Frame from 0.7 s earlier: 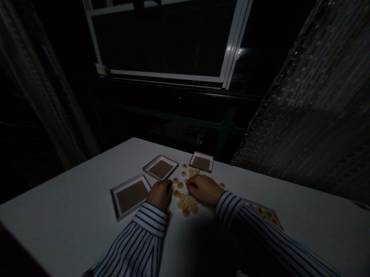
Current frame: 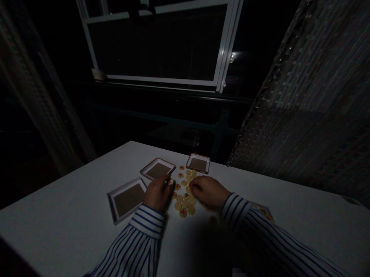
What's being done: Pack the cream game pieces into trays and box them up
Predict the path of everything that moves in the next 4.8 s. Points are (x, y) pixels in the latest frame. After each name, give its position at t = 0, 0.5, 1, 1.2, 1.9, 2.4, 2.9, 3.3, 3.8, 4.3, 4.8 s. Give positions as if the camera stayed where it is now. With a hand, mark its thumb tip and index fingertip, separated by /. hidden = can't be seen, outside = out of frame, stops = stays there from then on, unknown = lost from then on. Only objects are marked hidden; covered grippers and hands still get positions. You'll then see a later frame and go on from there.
round cream game piece with red character: (171, 182) (181, 182) (205, 189) (216, 192) (243, 197) (240, 203) (243, 208) (244, 208) (244, 209) (244, 213) (245, 214)
left hand: (172, 182)/(172, 177) (182, 186)/(181, 177) (205, 193)/(204, 182) (217, 197)/(216, 185) (243, 202)/(244, 191) (239, 207)/(240, 197) (243, 214)/(243, 201) (245, 215)/(243, 203) (239, 208)/(240, 204) (240, 209)/(242, 208) (242, 209)/(241, 209)
right hand: (193, 188)/(191, 190) (210, 191)/(204, 191) (240, 197)/(231, 192) (250, 202)/(240, 196) (266, 206)/(256, 200) (258, 207)/(251, 206) (249, 211)/(244, 207) (250, 211)/(245, 207) (251, 211)/(245, 207) (251, 214)/(244, 211) (251, 215)/(243, 211)

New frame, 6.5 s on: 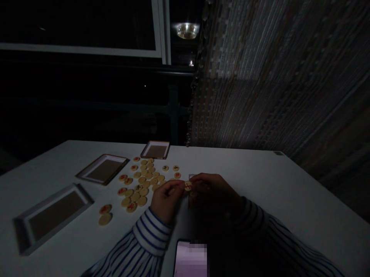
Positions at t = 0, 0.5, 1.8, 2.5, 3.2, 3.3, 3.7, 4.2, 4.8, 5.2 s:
round cream game piece with red character: (188, 185) (189, 187) (188, 187) (186, 189) (188, 189) (188, 188) (187, 186) (188, 186) (195, 178) (197, 178)
left hand: (186, 185)/(185, 184) (187, 185)/(185, 183) (187, 186)/(185, 184) (191, 190)/(187, 185) (187, 186)/(188, 184) (187, 186)/(188, 184) (186, 185)/(186, 182) (187, 185)/(186, 182) (183, 188)/(185, 181) (182, 193)/(188, 186)
right hand: (193, 187)/(189, 183) (193, 187)/(188, 186) (193, 189)/(189, 183) (193, 190)/(189, 188) (193, 190)/(189, 187) (193, 189)/(190, 185) (190, 193)/(186, 184) (191, 193)/(186, 183) (197, 183)/(195, 175) (199, 183)/(195, 175)

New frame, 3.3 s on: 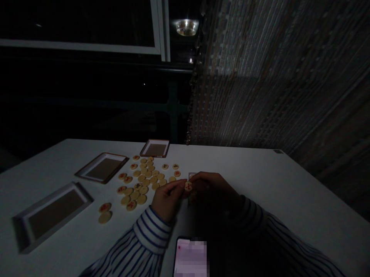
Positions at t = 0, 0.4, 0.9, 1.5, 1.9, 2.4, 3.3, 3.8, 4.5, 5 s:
round cream game piece with red character: (188, 186) (187, 184) (188, 184) (195, 176) (196, 177) (195, 177) (192, 181) stops
left hand: (187, 184)/(188, 182) (186, 183)/(186, 180) (187, 183)/(186, 180) (183, 186)/(185, 179) (182, 191)/(188, 184) (183, 193)/(189, 185) stops
right hand: (193, 187)/(190, 183) (191, 191)/(186, 182) (191, 191)/(186, 182) (197, 181)/(195, 173) (199, 181)/(195, 173) (197, 180)/(194, 176) (193, 182)/(194, 178) (195, 183)/(194, 179) stops

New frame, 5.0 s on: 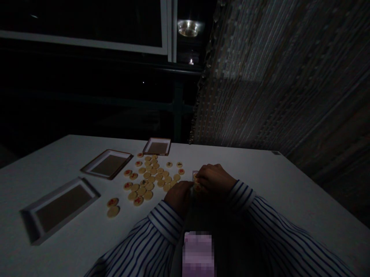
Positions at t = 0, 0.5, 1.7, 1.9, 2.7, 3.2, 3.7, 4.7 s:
left hand: (190, 191)/(195, 185) (190, 190)/(196, 186) (189, 190)/(195, 185) (188, 191)/(195, 184) (186, 183)/(188, 177) (188, 185)/(189, 180) (160, 169)/(160, 165) (127, 171)/(128, 167)
right hand: (200, 180)/(199, 179) (200, 179)/(200, 180) (204, 179)/(200, 177) (204, 180)/(200, 177) (227, 162)/(222, 161) (227, 161)/(223, 163) (222, 164)/(218, 165) (178, 161)/(175, 162)

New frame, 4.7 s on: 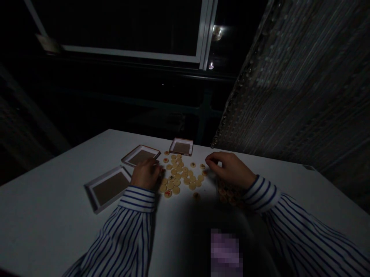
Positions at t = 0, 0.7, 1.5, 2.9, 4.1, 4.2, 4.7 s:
round cream game piece with red character: hidden hidden hidden (168, 164) (202, 171) (206, 172) (217, 171)
left hand: (160, 166)/(160, 162) (164, 171)/(163, 168) (165, 171)/(164, 169) (170, 166)/(169, 158) (205, 176)/(203, 167) (208, 176)/(206, 167) (219, 176)/(218, 167)
right hand: (210, 163)/(206, 163) (186, 169)/(183, 168) (182, 173)/(180, 170) (192, 177)/(188, 171) (225, 182)/(218, 175) (227, 180)/(220, 176) (233, 177)/(225, 174)

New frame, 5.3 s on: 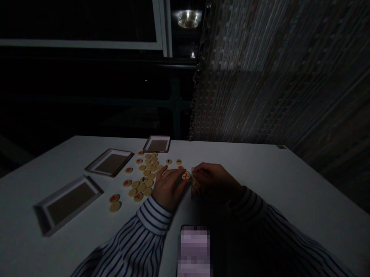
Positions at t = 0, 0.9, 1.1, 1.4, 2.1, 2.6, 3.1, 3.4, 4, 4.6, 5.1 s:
round cream game piece with red character: (186, 175) (190, 178) (190, 179) (190, 180) (190, 183) (187, 178) stops
left hand: (187, 180)/(187, 171) (188, 181)/(187, 173) (186, 179)/(186, 174) (187, 180)/(188, 176) (187, 180)/(189, 178) (185, 177)/(185, 175) (185, 177)/(184, 175) (186, 177)/(185, 176) stops

